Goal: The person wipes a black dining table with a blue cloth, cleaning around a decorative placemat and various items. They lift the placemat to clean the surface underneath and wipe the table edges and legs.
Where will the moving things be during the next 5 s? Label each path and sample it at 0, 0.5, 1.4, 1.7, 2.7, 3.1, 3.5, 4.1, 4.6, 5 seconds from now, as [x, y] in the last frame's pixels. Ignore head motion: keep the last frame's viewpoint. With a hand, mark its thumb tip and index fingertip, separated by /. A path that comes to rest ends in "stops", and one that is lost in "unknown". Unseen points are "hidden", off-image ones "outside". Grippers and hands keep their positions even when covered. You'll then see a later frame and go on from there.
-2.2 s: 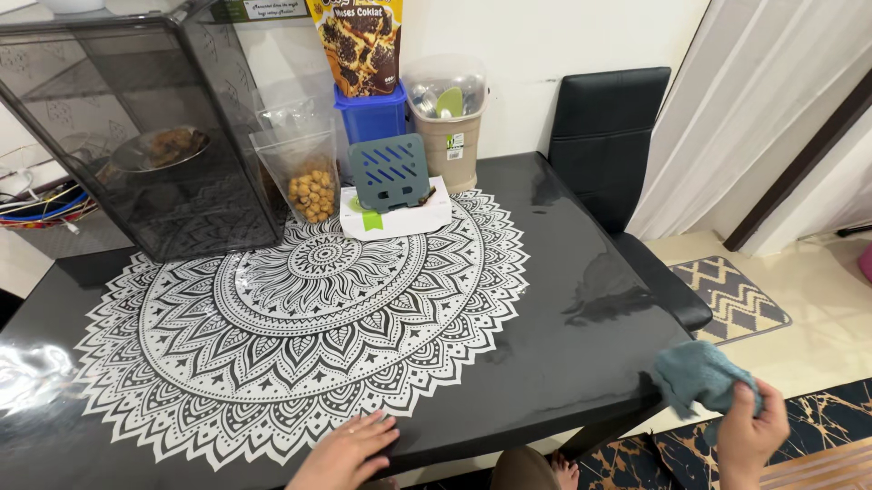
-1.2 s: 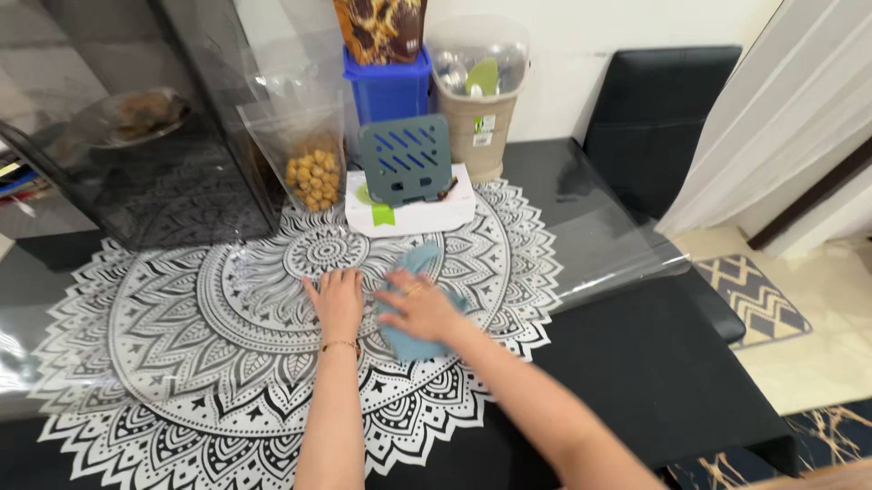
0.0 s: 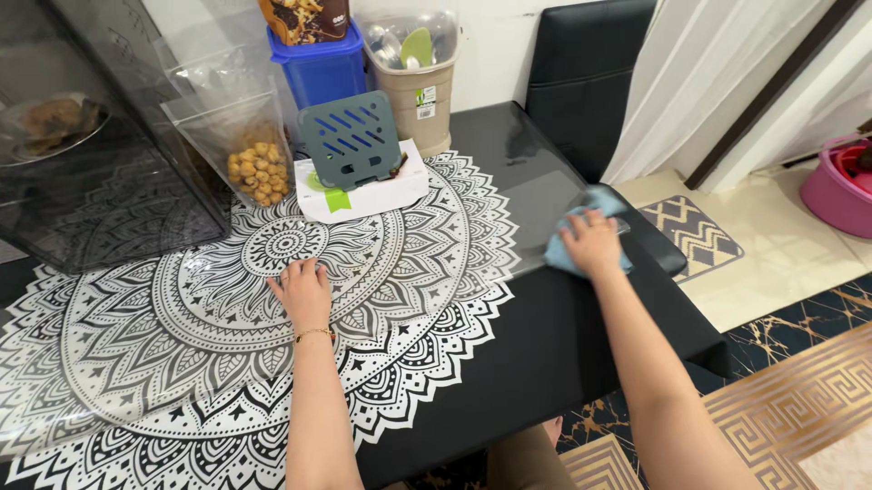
blue cleaning cloth: [586, 235] [370, 299] [676, 280] [650, 407] [563, 198] [384, 411] [618, 271] [454, 392] outside outside
clear plastic table cover: [313, 279] [310, 282] [303, 287] [252, 250] stops
black tablecloth with white mandala: [289, 313] [289, 313] [289, 313] [289, 313] [328, 281] [306, 287] [306, 287] [306, 287] [306, 287] [324, 293]
left hand: [320, 270]/[314, 263] [319, 267]/[317, 262] [329, 267]/[322, 254] outside/[405, 459] [329, 266]/[327, 259] [353, 350]/[331, 314] [354, 347]/[325, 313] [348, 453]/[313, 420] outside outside
right hand: [551, 233]/[557, 216] [350, 315]/[343, 291] [706, 268]/[697, 276] [643, 377]/[660, 328] [571, 170]/[579, 158] [360, 451]/[338, 415] [605, 276]/[622, 255] [439, 424]/[440, 369] outside outside

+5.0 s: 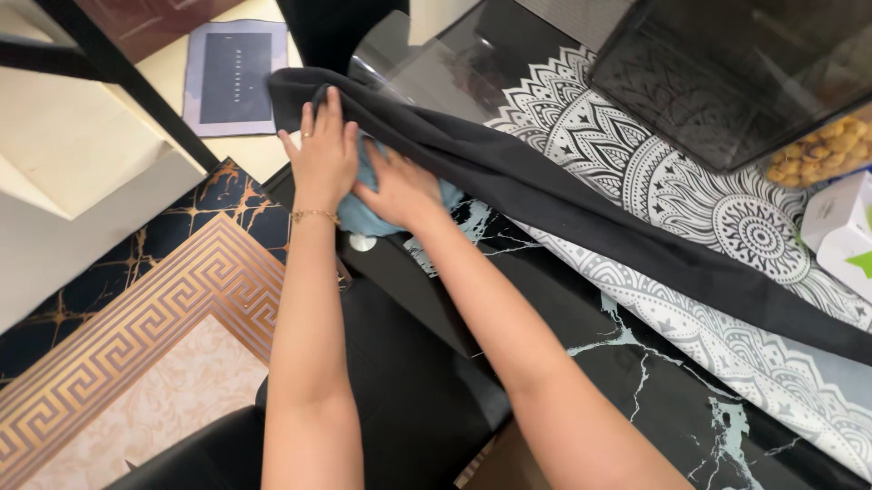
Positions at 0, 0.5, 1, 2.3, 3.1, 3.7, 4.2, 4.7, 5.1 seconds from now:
blue cleaning cloth: [381, 197] [518, 285] outside outside outside outside outside [549, 437] [620, 481]
black tablecloth with white mandala: [681, 265] [709, 277] [818, 380] stops
left hand: [355, 126]/[329, 89] [374, 137]/[351, 108] [546, 287]/[528, 242] [832, 376]/[833, 332] outside outside [566, 456]/[564, 430] [534, 421]/[542, 408] [534, 405]/[542, 396]
right hand: [355, 186]/[373, 141] [499, 286]/[517, 243] outside outside outside outside outside [570, 428]/[564, 428] [616, 489]/[623, 475]

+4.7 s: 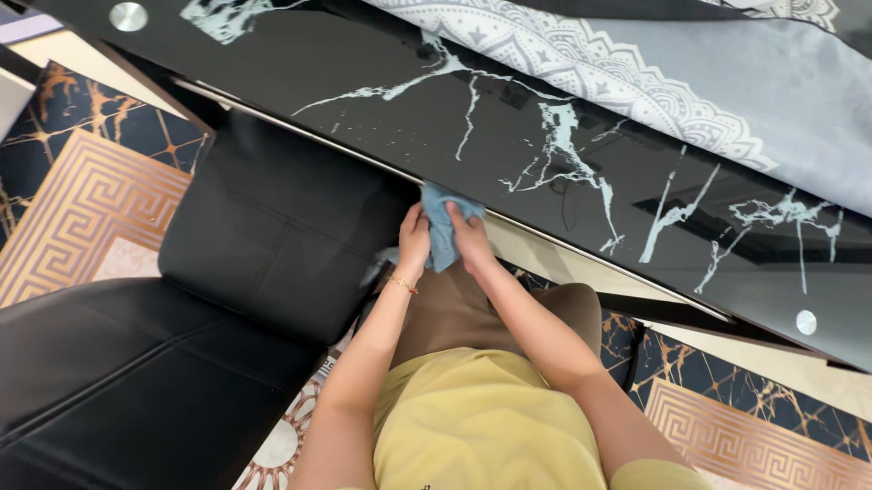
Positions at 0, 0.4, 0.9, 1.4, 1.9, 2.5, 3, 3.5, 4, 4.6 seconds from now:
blue cleaning cloth: [444, 222] [506, 231] [488, 227] [448, 213] [558, 225] [324, 138] [700, 265] [447, 182] [221, 125] [137, 78]
left hand: [426, 212]/[432, 200] [424, 200]/[431, 192] [419, 191]/[426, 184] [425, 199]/[437, 199] [504, 242]/[509, 217] [372, 210]/[355, 190] [453, 224]/[450, 210] [398, 221]/[395, 210] [246, 161]/[240, 152] [111, 57]/[108, 92]
right hand: [457, 206]/[457, 212] [504, 238]/[507, 225] [488, 226]/[493, 203] [454, 218]/[455, 196] [563, 250]/[581, 228] [359, 144]/[342, 101] [695, 260]/[702, 232] [460, 196]/[465, 156] [231, 139]/[227, 67] [320, 167]/[326, 107]

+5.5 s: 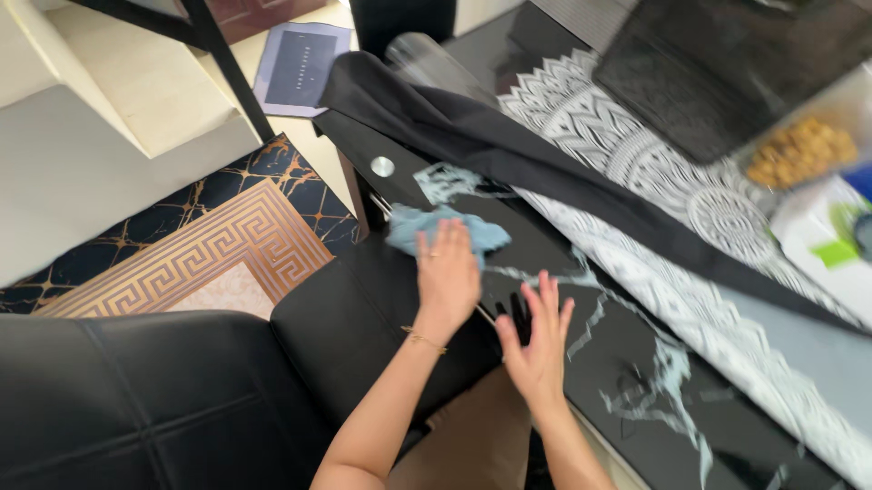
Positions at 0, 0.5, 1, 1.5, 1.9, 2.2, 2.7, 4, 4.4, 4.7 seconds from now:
blue cleaning cloth: [447, 234] [717, 472] outside outside outside outside outside outside outside outside
black tablecloth with white mandala: [688, 265] [688, 265] [688, 265] [688, 265] [688, 265] [688, 265] [712, 279] [750, 298] [805, 303] [809, 328]
left hand: [476, 263]/[466, 229] outside/[797, 487] [764, 391]/[780, 368] [729, 285]/[726, 253] [703, 274]/[693, 239] [704, 282]/[698, 251] [691, 277]/[699, 264] [716, 276]/[742, 266] [743, 274]/[775, 265] [733, 306]/[763, 302]
right hand: [506, 321]/[530, 288] outside/[834, 477] outside outside outside outside outside outside outside outside

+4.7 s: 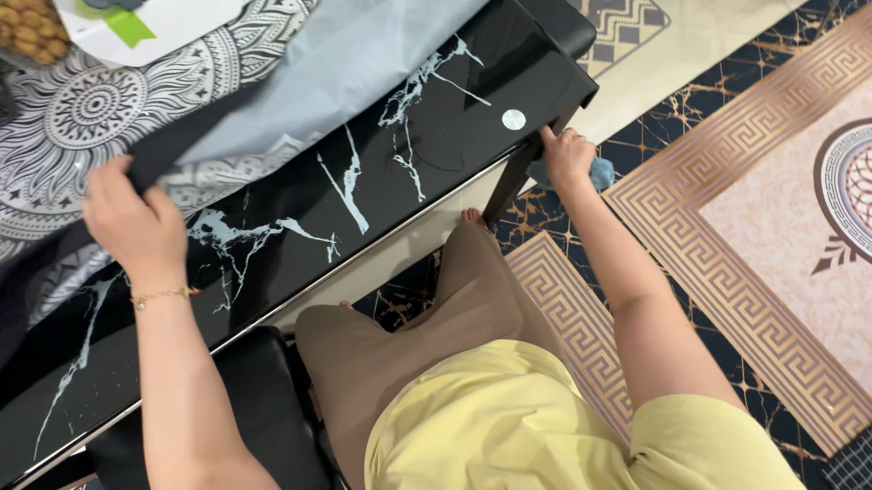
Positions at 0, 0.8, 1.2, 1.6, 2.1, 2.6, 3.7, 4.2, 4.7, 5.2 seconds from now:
blue cleaning cloth: [586, 173] [498, 259] [476, 152] [616, 206] [541, 249] hidden [391, 86] [384, 60] [382, 49] [368, 46]
clear plastic table cover: [116, 122] [116, 122] [116, 122] [116, 122] [116, 122] [116, 122] [146, 189] [168, 193] [162, 184] [118, 199]
black tablecloth with white mandala: [157, 150] [126, 258] [125, 220] [145, 230] [129, 221] [172, 232] [130, 219] stops
left hand: [145, 197]/[135, 174] [283, 369]/[282, 359] [298, 400]/[305, 377] [284, 408]/[276, 404] outside outside [85, 198]/[65, 182] [86, 200]/[75, 190] [91, 203]/[76, 195] [24, 282]/[14, 260]
right hand: [554, 142]/[546, 126] [496, 235]/[486, 215] [443, 117]/[410, 105] [599, 185]/[604, 163] [525, 224]/[532, 196] [466, 265]/[472, 240] [343, 49]/[317, 28] [340, 40]/[314, 23] [346, 36]/[308, 5] [358, 16]/outside

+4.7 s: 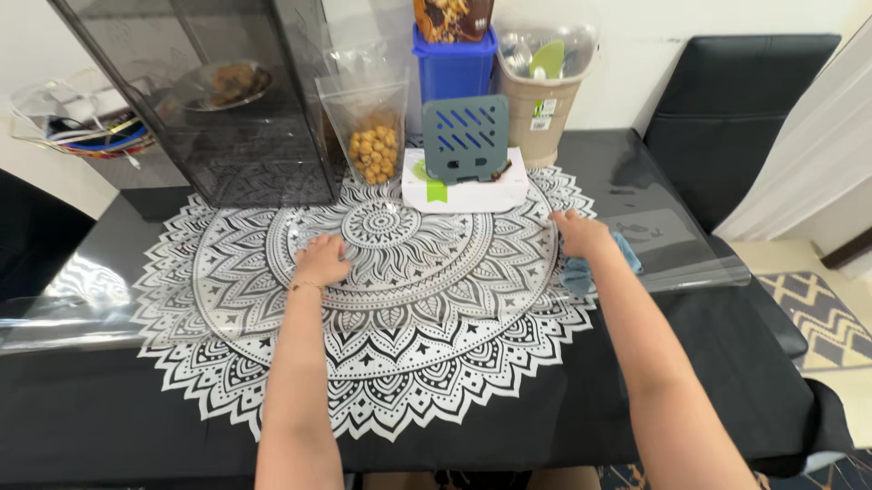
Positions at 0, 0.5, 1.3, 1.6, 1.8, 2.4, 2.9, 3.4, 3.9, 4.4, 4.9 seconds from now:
blue cleaning cloth: [593, 265] [610, 272] [585, 436] [372, 374] [392, 328] [686, 277] [705, 368] [817, 456] [843, 467] [475, 354] [593, 349]
clear plastic table cover: [381, 272] [382, 280] [349, 333] [375, 300] stops
left hand: [344, 266]/[340, 256] [336, 314]/[346, 300] [322, 420]/[320, 398] [347, 404]/[338, 371] [339, 398]/[325, 367] [338, 389]/[319, 365] [337, 388]/[316, 367] [337, 386]/[314, 367] [354, 380]/[339, 357] [396, 398]/[373, 363] [408, 397]/[383, 360]
right hand: [570, 246]/[552, 217] [611, 251]/[594, 202] [600, 412]/[595, 386] [347, 406]/[334, 371] [387, 342]/[378, 316] [676, 279]/[697, 262] [715, 396]/[728, 374] [829, 445]/[841, 419] outside [477, 398]/[471, 357] [585, 378]/[595, 342]

